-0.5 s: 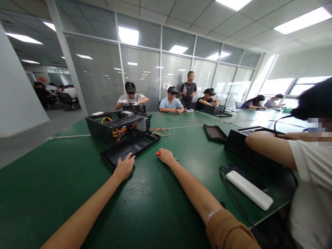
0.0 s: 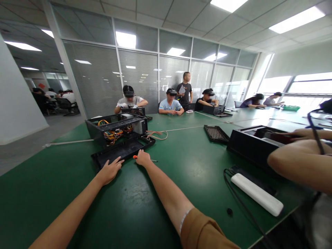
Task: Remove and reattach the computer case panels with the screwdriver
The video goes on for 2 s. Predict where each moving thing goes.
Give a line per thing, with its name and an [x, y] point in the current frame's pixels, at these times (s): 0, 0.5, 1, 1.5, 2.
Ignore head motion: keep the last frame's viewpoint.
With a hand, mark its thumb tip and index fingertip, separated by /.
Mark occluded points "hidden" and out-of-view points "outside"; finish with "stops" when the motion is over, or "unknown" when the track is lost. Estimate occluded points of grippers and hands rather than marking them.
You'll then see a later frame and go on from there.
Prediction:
orange-handled screwdriver: [136, 158] [128, 155] [120, 153] [136, 197] outside
black front panel with wires: [123, 150] [119, 149] [112, 147] [112, 151] [112, 151]
black perforated computer case: [254, 146] [254, 146] [254, 146] [254, 146] [187, 153]
left hand: [119, 168]/[123, 169] [114, 167]/[117, 167] [112, 165]/[112, 165] [139, 159]/[138, 161] [191, 158]/[187, 145]
right hand: [138, 159]/[141, 150] [130, 157]/[133, 150] [122, 155]/[124, 150] [141, 197]/[141, 195] outside

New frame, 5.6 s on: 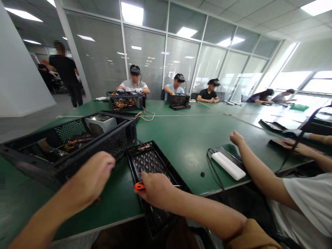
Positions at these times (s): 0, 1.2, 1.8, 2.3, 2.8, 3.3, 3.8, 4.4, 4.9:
orange-handled screwdriver: [141, 187] [173, 132] [168, 130] [159, 129] [155, 128] [153, 127] [152, 129] [151, 127] [151, 126]
black mesh front panel: [156, 181] [158, 186] [158, 185] [159, 185] stops
left hand: [109, 170]/[117, 169] [151, 144]/[153, 142] [152, 145]/[153, 145] [151, 145]/[153, 143] [151, 144]/[153, 141] [151, 145]/[152, 143] stops
right hand: [137, 193]/[144, 181] [171, 130]/[169, 131] [164, 128]/[165, 130] [154, 130]/[157, 131] [152, 128]/[152, 129] [149, 129]/[150, 127] [148, 131]/[151, 130] [148, 129]/[151, 129] [149, 127]/[150, 128]

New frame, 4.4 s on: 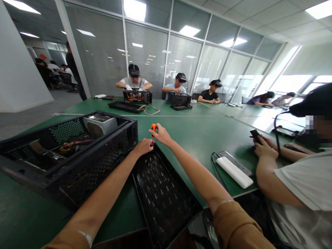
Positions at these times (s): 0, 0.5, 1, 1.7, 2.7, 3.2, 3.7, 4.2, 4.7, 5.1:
orange-handled screwdriver: [154, 129] [155, 127] [153, 127] [154, 129] [169, 132] [190, 196] [164, 206] [151, 159] [138, 144] [130, 140]
black perforated computer case: [73, 156] [73, 156] [73, 156] [73, 156] [73, 156] [73, 156] [106, 139] [137, 121] [135, 109] [135, 109]
black mesh front panel: [162, 192] [162, 193] [162, 192] [162, 192] [162, 190] [158, 194] [136, 195] [143, 149] [140, 136] [135, 133]
left hand: [152, 147]/[154, 146] [152, 147]/[154, 145] [153, 146]/[154, 145] [152, 147]/[154, 145] [154, 142]/[156, 142] outside [52, 133]/[57, 136] [113, 115]/[113, 118] [110, 132]/[115, 133] [104, 135]/[109, 136]
right hand: [150, 131]/[153, 130] [152, 129]/[153, 129] [152, 129]/[152, 130] [150, 132]/[155, 130] [165, 135]/[164, 132] [196, 203]/[178, 182] [158, 226]/[159, 202] [145, 164]/[152, 158] [135, 147]/[140, 144] [127, 143]/[133, 140]

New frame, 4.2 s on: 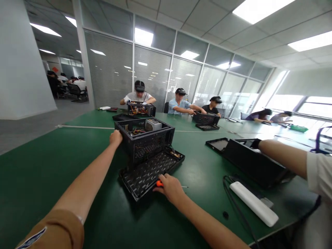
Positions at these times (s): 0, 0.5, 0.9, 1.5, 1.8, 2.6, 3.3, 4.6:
orange-handled screwdriver: [160, 184] [145, 164] [136, 158] [131, 148] [130, 144] [132, 141] [162, 188] outside
black perforated computer case: [145, 138] [145, 125] stops
black mesh front panel: [152, 172] [147, 156] [142, 153] [137, 143] [136, 139] [137, 137] [147, 147] [147, 147]
black computer case with teal fan: [257, 162] [257, 162] [257, 162] [257, 162] [257, 162] [257, 162] [257, 162] [197, 150]
left hand: [120, 131]/[120, 134] [117, 150]/[121, 151] [110, 154]/[115, 154] [107, 155]/[112, 154] [106, 154]/[112, 155] [107, 153]/[112, 156] [127, 159]/[127, 159] [193, 140]/[193, 142]
right hand: [155, 191]/[162, 183] [142, 167]/[147, 163] [133, 162]/[139, 158] [128, 151]/[134, 149] [129, 147]/[133, 145] [131, 143]/[135, 139] [162, 192]/[164, 188] outside

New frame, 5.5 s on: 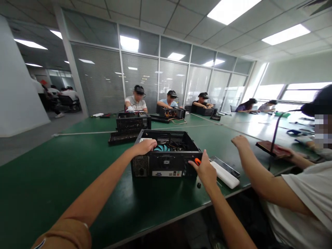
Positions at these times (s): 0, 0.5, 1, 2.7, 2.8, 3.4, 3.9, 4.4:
orange-handled screwdriver: [198, 163] [163, 203] [155, 157] [135, 208] [150, 186] [160, 135] [148, 142] [146, 144]
black computer case with teal fan: [166, 154] [123, 176] [94, 183] [89, 162] stops
smooth black front panel: hidden hidden [146, 147] [107, 210] [106, 208] [117, 205] stops
left hand: [157, 143]/[155, 149] [101, 162]/[99, 170] [56, 179]/[64, 180] [40, 140]/[44, 140] [56, 145]/[62, 140] [141, 160]/[140, 161] stops
right hand: [195, 164]/[198, 158] [154, 202]/[166, 177] [151, 166]/[151, 159] [127, 215]/[136, 201] [141, 189]/[146, 183] [154, 131]/[155, 138] [144, 138]/[147, 145] [141, 143]/[145, 147]

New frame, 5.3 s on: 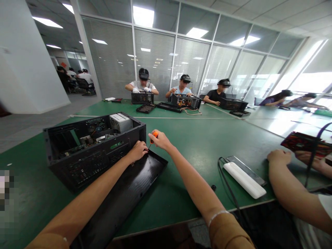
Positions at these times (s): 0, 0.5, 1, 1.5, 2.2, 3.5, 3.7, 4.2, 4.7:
orange-handled screwdriver: [154, 136] [153, 136] [154, 135] [152, 135] [152, 136] [148, 135] [147, 133] [149, 135] [164, 129]
smooth black front panel: [123, 192] [124, 193] [123, 194] [123, 195] [124, 195] [124, 196] [124, 196] [124, 195] [120, 198]
right hand: [150, 135]/[152, 138] [148, 135]/[150, 137] [149, 134]/[151, 137] [149, 135]/[150, 137] [147, 136]/[151, 137] [144, 138]/[148, 133] [145, 139]/[145, 137] [143, 139]/[148, 139] [155, 127]/[156, 136]

